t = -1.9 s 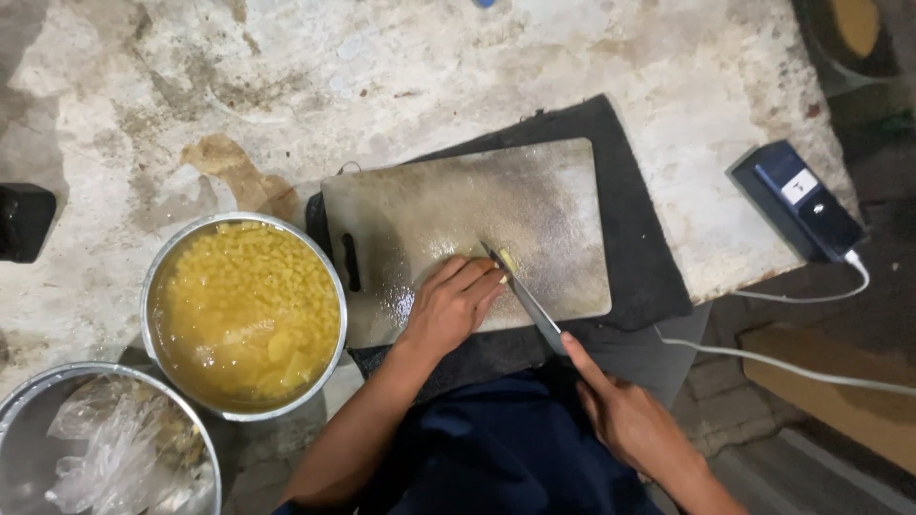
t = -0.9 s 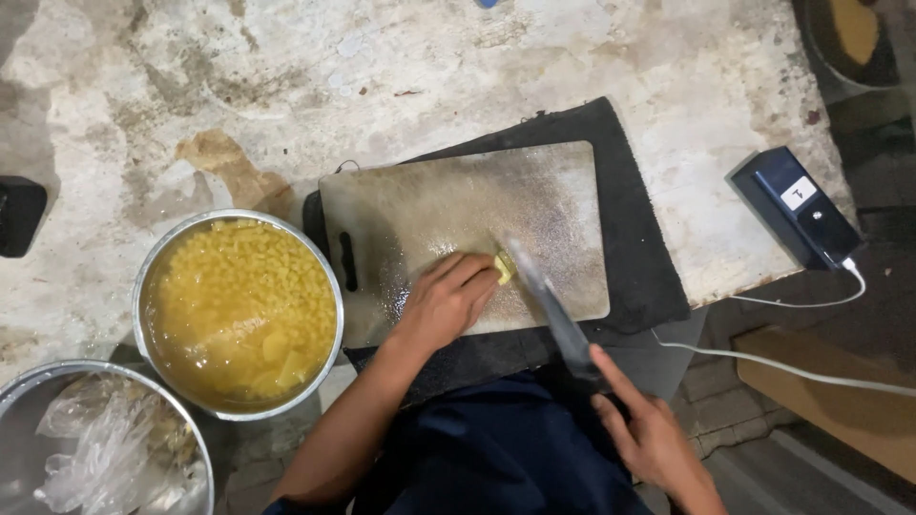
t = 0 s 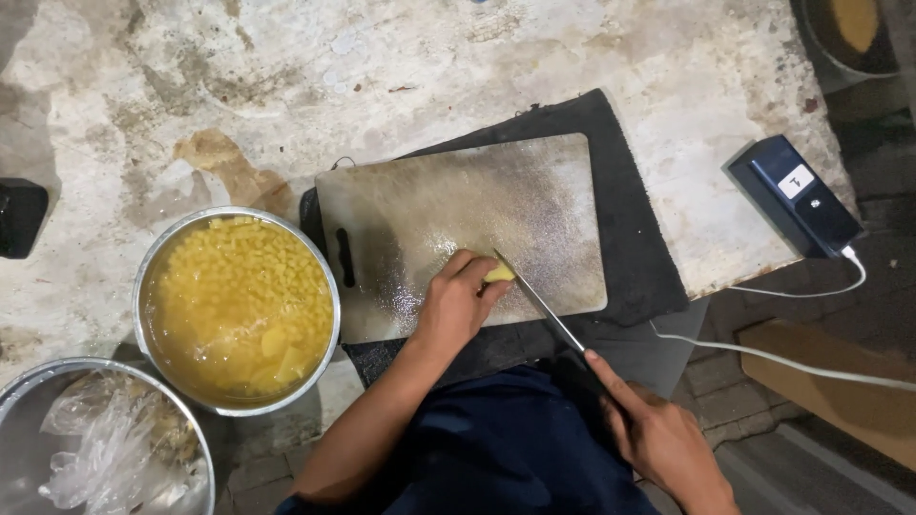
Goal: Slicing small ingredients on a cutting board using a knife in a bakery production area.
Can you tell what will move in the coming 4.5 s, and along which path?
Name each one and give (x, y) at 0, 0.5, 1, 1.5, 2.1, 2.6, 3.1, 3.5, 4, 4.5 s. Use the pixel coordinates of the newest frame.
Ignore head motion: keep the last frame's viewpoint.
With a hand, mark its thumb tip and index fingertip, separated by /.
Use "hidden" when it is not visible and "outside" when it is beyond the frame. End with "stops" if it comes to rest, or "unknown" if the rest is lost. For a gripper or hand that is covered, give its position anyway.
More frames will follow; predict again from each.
chef's knife with black handle: (563, 329) (554, 329) (554, 333) (553, 323) (565, 321) (545, 342) (508, 337) (395, 353) (531, 301) (547, 317)
yellow potato piece: (499, 272) (503, 273) (499, 273) (495, 274) (498, 270) (493, 265) (441, 274) hidden hidden hidden
left hand: (507, 286)/(498, 263) (502, 282)/(505, 272) (497, 286)/(494, 274) (486, 287)/(488, 277) (482, 288)/(488, 273) (491, 287)/(504, 274) (457, 287)/(462, 276) (229, 322)/(228, 303) (265, 343)/(271, 323) (219, 343)/(221, 337)
right hand: (606, 411)/(592, 351) (599, 411)/(585, 351) (602, 412)/(585, 354) (594, 399)/(580, 341) (600, 395)/(593, 340) (575, 393)/(570, 339) (542, 394)/(531, 339) (450, 397)/(416, 340) (559, 365)/(560, 298) (573, 375)/(564, 315)

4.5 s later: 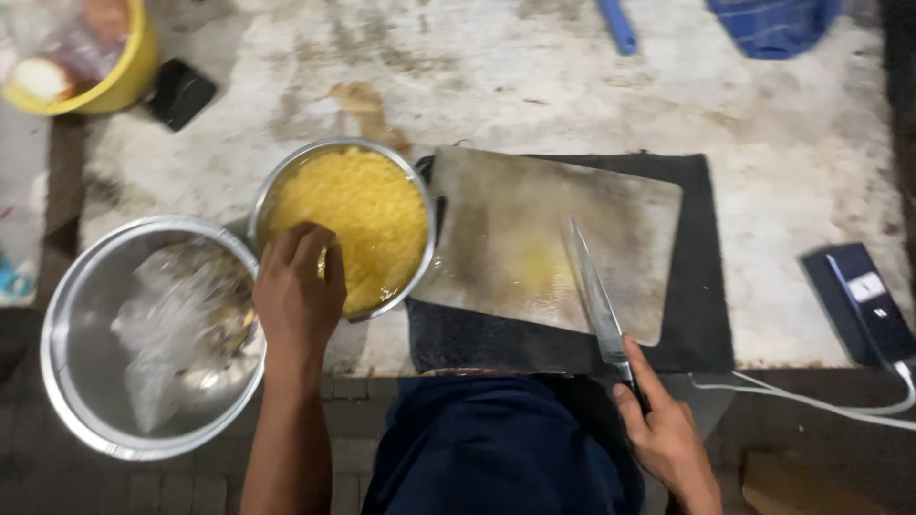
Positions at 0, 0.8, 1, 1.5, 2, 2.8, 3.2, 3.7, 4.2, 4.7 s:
chef's knife with black handle: (608, 329) (591, 344) (585, 345) (591, 337) (580, 334) (578, 340) (629, 345) (615, 347) (614, 368) (650, 403)
yellow potato piece: (322, 262) (559, 263) (559, 261) (558, 271) (562, 270) (566, 267) (568, 276) (568, 275) (586, 290) (568, 285)
left hand: (337, 240)/(340, 236) (564, 277)/(566, 277) (563, 277)/(567, 276) (553, 282)/(557, 278) (552, 281)/(558, 277) (555, 279)/(559, 273) (551, 279)/(575, 264) (557, 286)/(566, 263) (579, 283)/(565, 292) (571, 280)/(551, 281)
right hand: (620, 387)/(623, 333) (609, 425)/(612, 365) (604, 431)/(608, 369) (614, 414)/(614, 354) (599, 415)/(602, 357) (598, 412)/(601, 353) (637, 413)/(646, 355) (646, 420)/(636, 374) (652, 437)/(629, 390) (664, 480)/(675, 439)

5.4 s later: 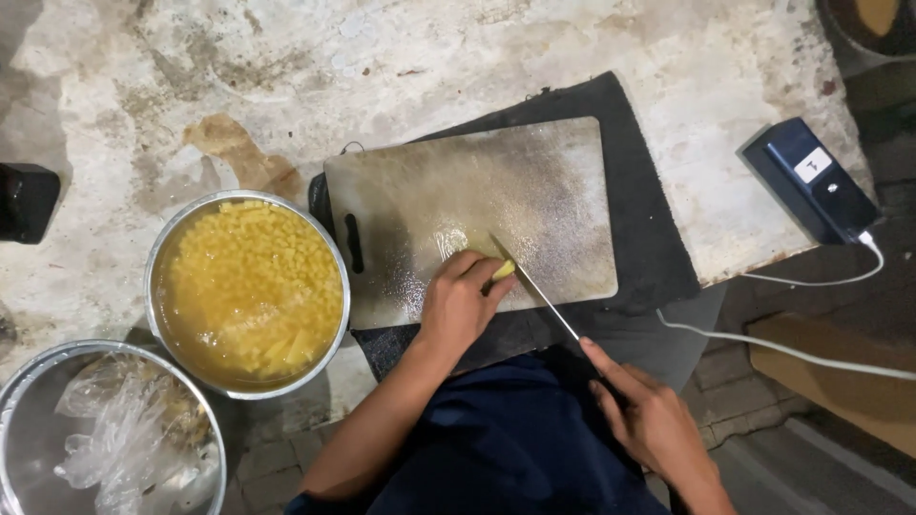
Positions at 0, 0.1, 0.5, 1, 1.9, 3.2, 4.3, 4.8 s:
chef's knife with black handle: (561, 319) (564, 318) (549, 309) (538, 300) (534, 305) (541, 315) (474, 317) (426, 355)
yellow potato piece: (502, 269) (502, 270) (504, 270) (499, 274) (500, 270) (497, 274) (422, 280) hidden
left hand: (512, 280)/(504, 264) (510, 284)/(504, 262) (502, 278)/(508, 273) (498, 285)/(503, 274) (502, 282)/(507, 282) (488, 293)/(492, 280) (423, 287)/(413, 261) (232, 306)/(236, 290)
right hand: (596, 390)/(586, 338) (597, 389)/(589, 340) (587, 382)/(575, 332) (572, 371)/(562, 317) (572, 377)/(558, 320) (578, 381)/(567, 326) (515, 376)/(494, 313) (491, 400)/(449, 342)

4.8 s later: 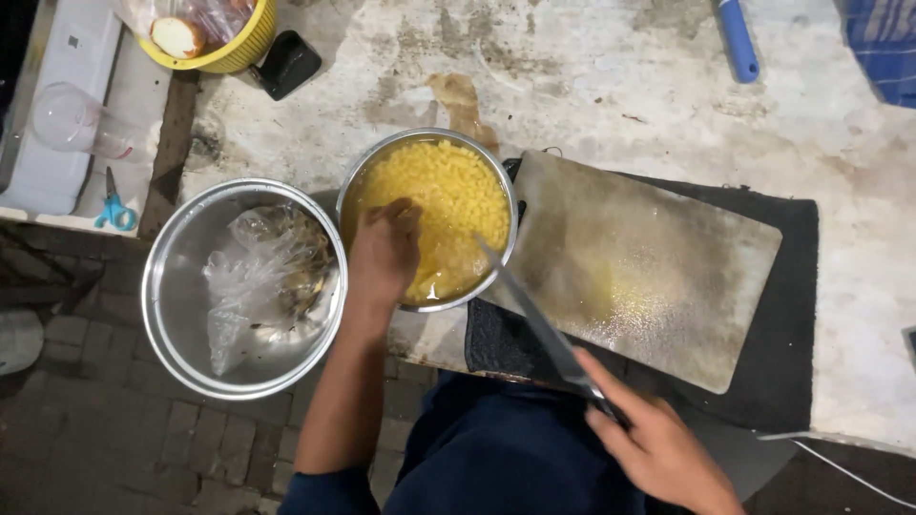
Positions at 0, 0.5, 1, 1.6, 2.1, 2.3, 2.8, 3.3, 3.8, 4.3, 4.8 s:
chef's knife with black handle: (551, 343) (642, 355) (627, 358) (629, 363) (627, 366) (643, 360) (666, 371) (649, 356) (665, 355) (678, 361) (676, 370)
yellow potato piece: hidden hidden (477, 168) (424, 190) (403, 213) (416, 219) (640, 300) (638, 292) (635, 296) (641, 295) (634, 305)
left hand: (413, 219)/(421, 208) (460, 170)/(453, 150) (493, 181)/(478, 161) (441, 202)/(432, 201) (413, 222)/(414, 193) (447, 221)/(446, 223) (626, 300)/(631, 308) (630, 301)/(636, 304) (625, 300)/(630, 302) (624, 301)/(634, 296) (629, 308)/(631, 301)
right hand: (592, 413)/(579, 343) (649, 435)/(671, 375) (638, 431)/(653, 370) (641, 430)/(654, 373) (641, 434)/(652, 376) (650, 429)/(667, 375) (668, 431)/(681, 379) (668, 448)/(670, 383) (686, 437)/(687, 375) (694, 436)/(701, 377) (688, 457)/(697, 395)

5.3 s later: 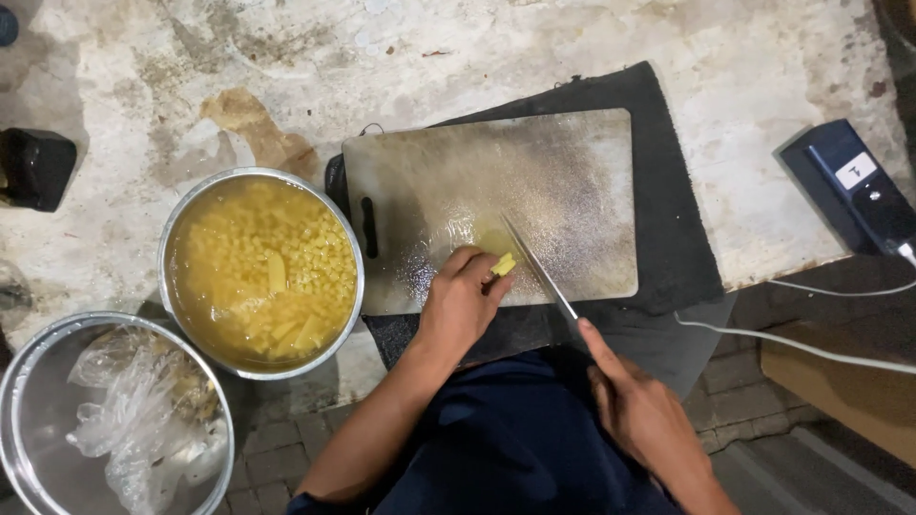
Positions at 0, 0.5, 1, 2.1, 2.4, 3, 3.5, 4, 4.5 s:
chef's knife with black handle: (560, 299) (547, 309) (545, 314) (540, 317) (540, 315) (552, 326) (518, 319) (346, 309) (401, 310)
yellow potato piece: (502, 265) (499, 264) (500, 265) (499, 265) (502, 264) (499, 260) (481, 274) hidden hidden
left hand: (506, 280)/(499, 261) (502, 276)/(504, 263) (498, 279)/(502, 267) (490, 283)/(490, 273) (494, 284)/(496, 278) (503, 277)/(512, 263) (480, 283)/(481, 263) (246, 297)/(248, 279) (242, 298)/(246, 293)
right hand: (590, 384)/(583, 321) (584, 381)/(568, 320) (586, 385)/(569, 326) (583, 390)/(565, 330) (579, 377)/(564, 320) (578, 376)/(572, 320) (541, 372)/(536, 312) (408, 362)/(365, 300) (458, 374)/(428, 297)

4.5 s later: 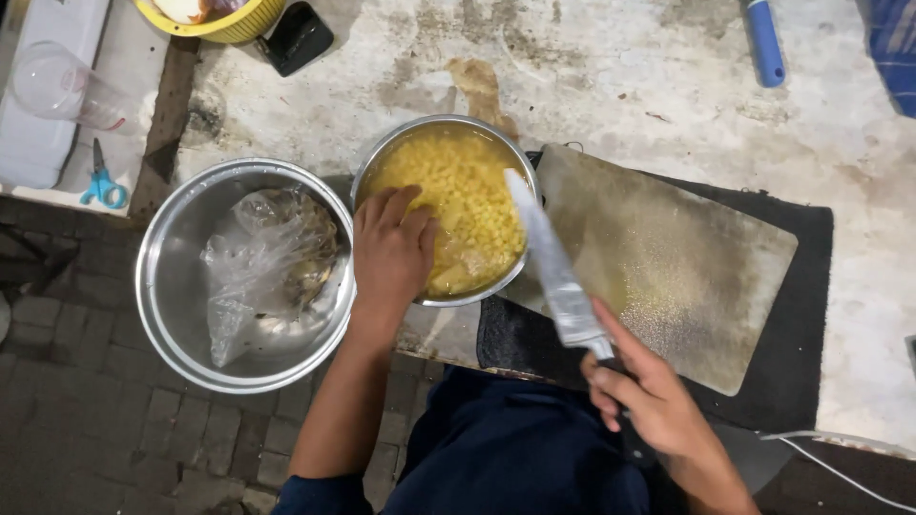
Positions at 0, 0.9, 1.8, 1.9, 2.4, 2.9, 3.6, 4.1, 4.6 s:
chef's knife with black handle: (567, 298) (686, 354) (671, 353) (670, 353) (684, 339) (670, 344) (697, 380) (671, 367) (667, 366)
yellow potato piece: hidden (631, 275) (653, 291) (652, 290) (652, 293) (652, 283) (649, 307) stops
left hand: (437, 221)/(436, 220) (613, 281)/(634, 262) (649, 305)/(650, 299) (650, 305)/(650, 298) (649, 300)/(650, 295) (645, 301)/(647, 295) (642, 317)/(642, 297) (649, 319)/(655, 303) (645, 322)/(649, 305)
right hand: (595, 376)/(598, 299) (683, 418)/(702, 362) (692, 434)/(694, 377) (693, 435)/(695, 377) (710, 405)/(694, 347) (701, 428)/(692, 363) (699, 457)/(716, 394) (681, 460)/(692, 394) (679, 452)/(688, 388)

